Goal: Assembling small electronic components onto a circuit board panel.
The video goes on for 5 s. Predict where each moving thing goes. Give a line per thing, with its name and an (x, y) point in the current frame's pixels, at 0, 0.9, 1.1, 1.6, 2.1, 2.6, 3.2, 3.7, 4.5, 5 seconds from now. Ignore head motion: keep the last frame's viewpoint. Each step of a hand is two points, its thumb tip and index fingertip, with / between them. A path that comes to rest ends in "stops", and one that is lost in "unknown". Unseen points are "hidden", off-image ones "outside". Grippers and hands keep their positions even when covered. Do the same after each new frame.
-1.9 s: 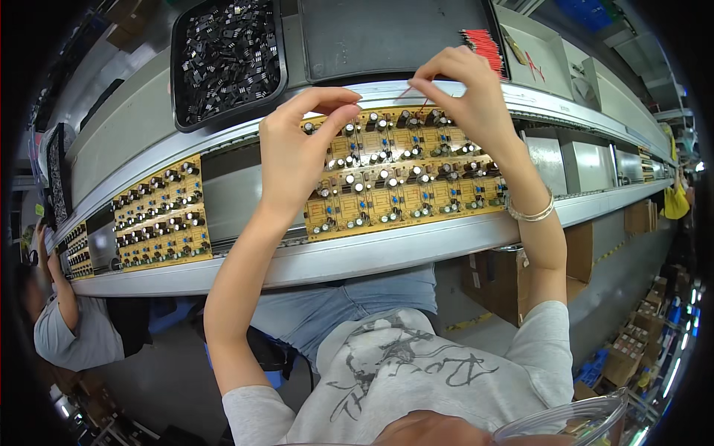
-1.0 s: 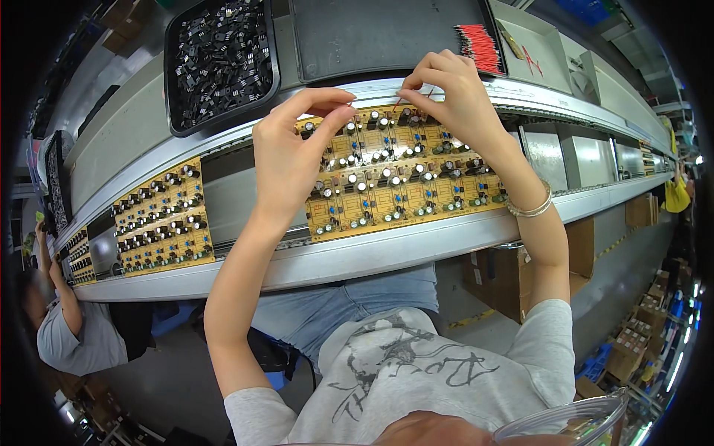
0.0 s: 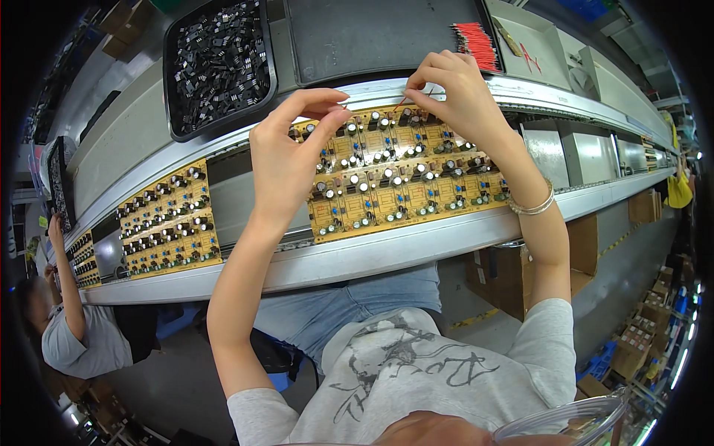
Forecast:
short red wire: (351, 104) (369, 120) (382, 87) (378, 101) (383, 102) (365, 102) hidden hidden hidden (399, 92)
short red wire: hidden hidden hidden hidden hidden hidden hidden (451, 14) (319, 106) (336, 107)
short red wire: hidden hidden hidden hidden hidden hidden hidden (449, 14) (317, 107) (293, 105)
left hand: (345, 114)/(341, 97) (362, 129)/(339, 75) (308, 92)/(296, 58) (306, 96)/(302, 69) (294, 94)/(291, 68) (275, 91)/(276, 66) (441, 19)/(433, 10) (438, 12)/(430, 6) (321, 114)/(320, 101) (303, 109)/(297, 105)
right hand: (411, 94)/(417, 89) (368, 132)/(370, 117) (386, 82)/(391, 78) (378, 95)/(382, 94) (386, 98)/(390, 97) (376, 97)/(383, 94) (343, 147)/(351, 137) (346, 147)/(364, 144) (326, 102)/(331, 89) (349, 102)/(355, 96)

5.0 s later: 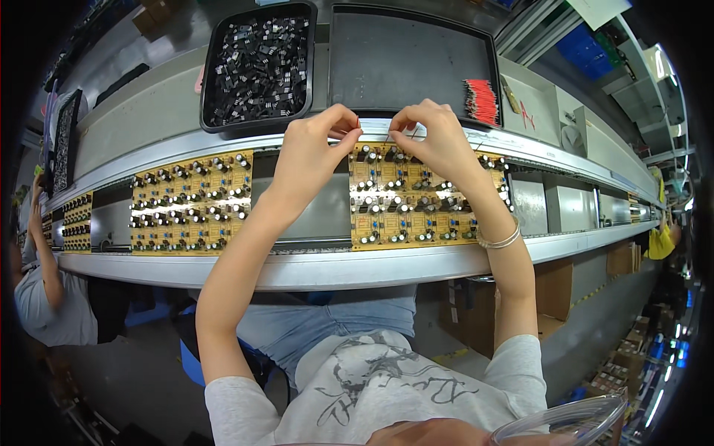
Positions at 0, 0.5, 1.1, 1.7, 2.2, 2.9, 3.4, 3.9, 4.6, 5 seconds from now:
yellow circuit board panel: (431, 198) (431, 198) (431, 198) (431, 198) (431, 198) (431, 198) (462, 201) (528, 200) stops
short red wire: (359, 126) (359, 127) (362, 134) (364, 137) (367, 135) (383, 135) (383, 135) hidden hidden hidden
small black component: hidden hidden hidden hidden hidden hidden hidden hidden (256, 75) (238, 105)
left hand: (360, 132)/(354, 126) (354, 134)/(348, 129) (358, 138)/(353, 133) (359, 141)/(354, 134) (364, 141)/(356, 137) (359, 151)/(346, 123) (324, 121)/(318, 97) (263, 99)/(266, 82) (258, 87)/(252, 71) (233, 109)/(226, 97)
right hand: (394, 135)/(399, 131) (398, 135)/(401, 134) (392, 138)/(399, 126) (396, 134)/(404, 112) (396, 135)/(405, 112) (348, 258)/(343, 218) (347, 273)/(355, 231) (462, 229)/(473, 219) (330, 170)/(328, 155) (297, 78)/(293, 74)

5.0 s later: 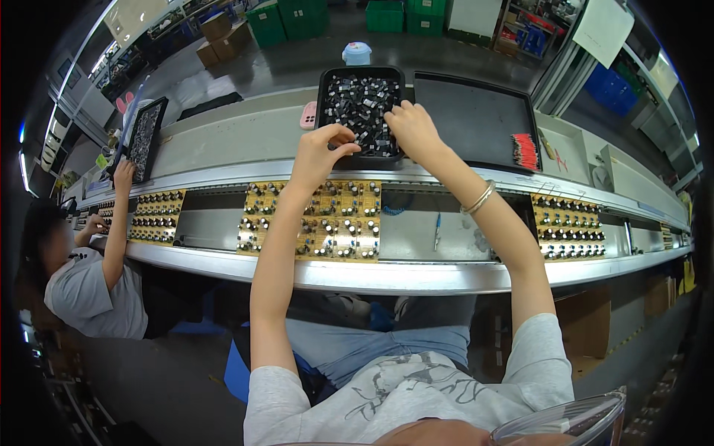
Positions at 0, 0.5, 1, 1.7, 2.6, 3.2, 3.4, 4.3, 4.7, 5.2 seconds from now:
small black component: (358, 144) (358, 179) (352, 187) (352, 186) (352, 185) (352, 187) (352, 186) hidden hidden hidden
small black component: (388, 116) (369, 178) (369, 185) stops
small black component: hidden hidden hidden hidden hidden hidden hidden (352, 147) (345, 137) (346, 166)
small black component: hidden hidden hidden hidden hidden hidden hidden (357, 137) (382, 174) (375, 210)
left hand: (354, 146)/(348, 135) (352, 183)/(355, 177) (343, 189)/(346, 182) (344, 188)/(346, 181) (345, 185)/(347, 182) (345, 186)/(349, 183) (345, 189)/(348, 182) (348, 150)/(347, 146) (344, 136)/(345, 133) (341, 159)/(347, 159)
right hand: (395, 130)/(392, 126) (374, 181)/(373, 176) (372, 185)/(374, 180) (370, 188)/(377, 187) (368, 178)/(368, 158) (366, 174)/(366, 156) (366, 171)/(365, 154) (359, 137)/(360, 133) (382, 166)/(374, 167) (378, 210)/(369, 203)

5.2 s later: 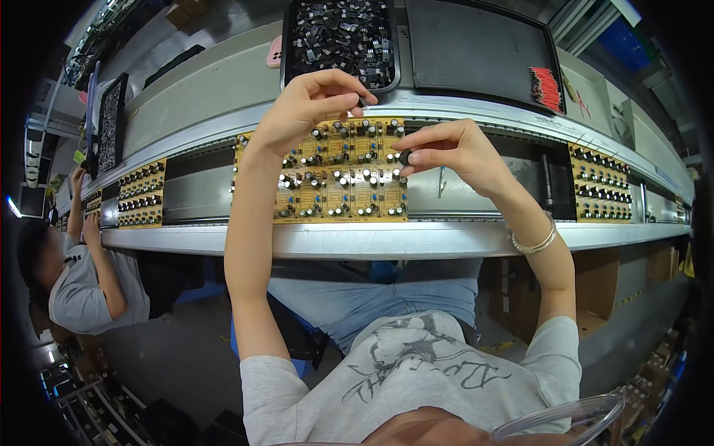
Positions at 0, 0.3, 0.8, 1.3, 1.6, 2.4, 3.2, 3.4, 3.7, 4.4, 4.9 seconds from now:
small black component: (363, 103) (376, 126) (382, 143) (369, 165) (368, 174) (369, 173) (365, 181) hidden hidden hidden hidden
small black component: (405, 157) (394, 174) (390, 178) (391, 176) (391, 178) hidden hidden hidden hidden hidden hidden
small black component: hidden hidden hidden hidden hidden hidden hidden hidden (323, 71) (301, 77) (324, 93)
left hand: (356, 94)/(363, 94) (373, 122)/(384, 98) (377, 151)/(383, 138) (365, 170)/(366, 156) (359, 177)/(363, 166) (362, 175)/(364, 166) (360, 188)/(358, 176) (350, 159)/(351, 139) (321, 72)/(326, 62) (297, 82)/(298, 76) (320, 100)/(320, 88)
right hand: (409, 157)/(395, 148) (398, 177)/(403, 171) (395, 180)/(395, 174) (398, 177)/(398, 174) (396, 178)/(398, 174) (384, 166)/(391, 152) (386, 146)/(392, 136) (391, 140)/(402, 135) (381, 145)/(387, 138) (344, 75)/(345, 68) (341, 61)/(339, 50)

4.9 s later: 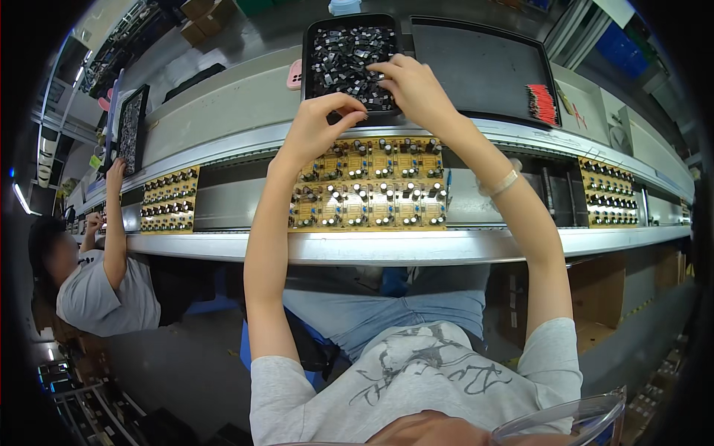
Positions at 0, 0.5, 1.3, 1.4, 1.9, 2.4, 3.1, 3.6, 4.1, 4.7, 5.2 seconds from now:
small black component: (366, 113) (368, 129) (360, 123) (359, 124) (358, 143) (358, 146) hidden hidden hidden hidden hidden
small black component: (374, 75) (388, 133) (368, 148) (373, 149) (382, 134) (378, 139) (377, 147) (380, 148) hidden hidden hidden
small black component: hidden hidden hidden hidden hidden hidden hidden (330, 104) (330, 107) (314, 90) (361, 187)
small black component: hidden hidden hidden hidden hidden hidden hidden hidden (358, 100) (357, 86) (394, 151)
left hand: (362, 119)/(362, 107) (365, 135)/(364, 126) (352, 127)/(354, 119) (351, 128)/(353, 120) (354, 147)/(354, 139) (354, 148)/(352, 143) (349, 127)/(346, 124) (327, 107)/(329, 101) (328, 109)/(328, 107) (311, 92)/(314, 88) (357, 189)/(358, 180)
right hand: (379, 83)/(377, 73) (386, 139)/(387, 136) (389, 158)/(386, 156) (394, 161)/(392, 158) (388, 134)/(384, 129) (384, 142)/(381, 134) (383, 146)/(385, 142) (371, 123)/(376, 117) (358, 100)/(364, 95) (361, 91)/(359, 86) (398, 150)/(388, 149)

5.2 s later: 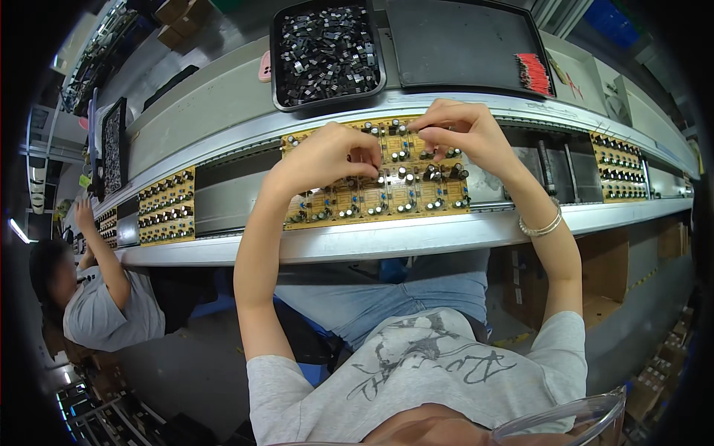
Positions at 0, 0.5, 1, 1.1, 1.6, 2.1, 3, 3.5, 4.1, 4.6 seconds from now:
small black component: (417, 132) (397, 178) (395, 178) (397, 178) hidden hidden hidden hidden hidden hidden
small black component: hidden hidden hidden hidden hidden hidden hidden hidden (317, 73) (357, 80)
left hand: (376, 175)/(376, 165) (363, 184)/(364, 176) (364, 180)/(364, 172) (365, 180)/(365, 172) (367, 179)/(367, 172) (370, 184)/(372, 171) (301, 91)/(298, 88) (291, 83)/(290, 79) (292, 90)/(292, 79) (292, 85)/(296, 76)
right hand: (422, 131)/(410, 130) (406, 177)/(407, 171) (404, 178)/(404, 171) (406, 179)/(404, 171) (392, 170)/(385, 140) (389, 162)/(385, 136) (327, 89)/(332, 80) (324, 89)/(326, 83) (317, 73)/(322, 66) (361, 64)/(352, 74)

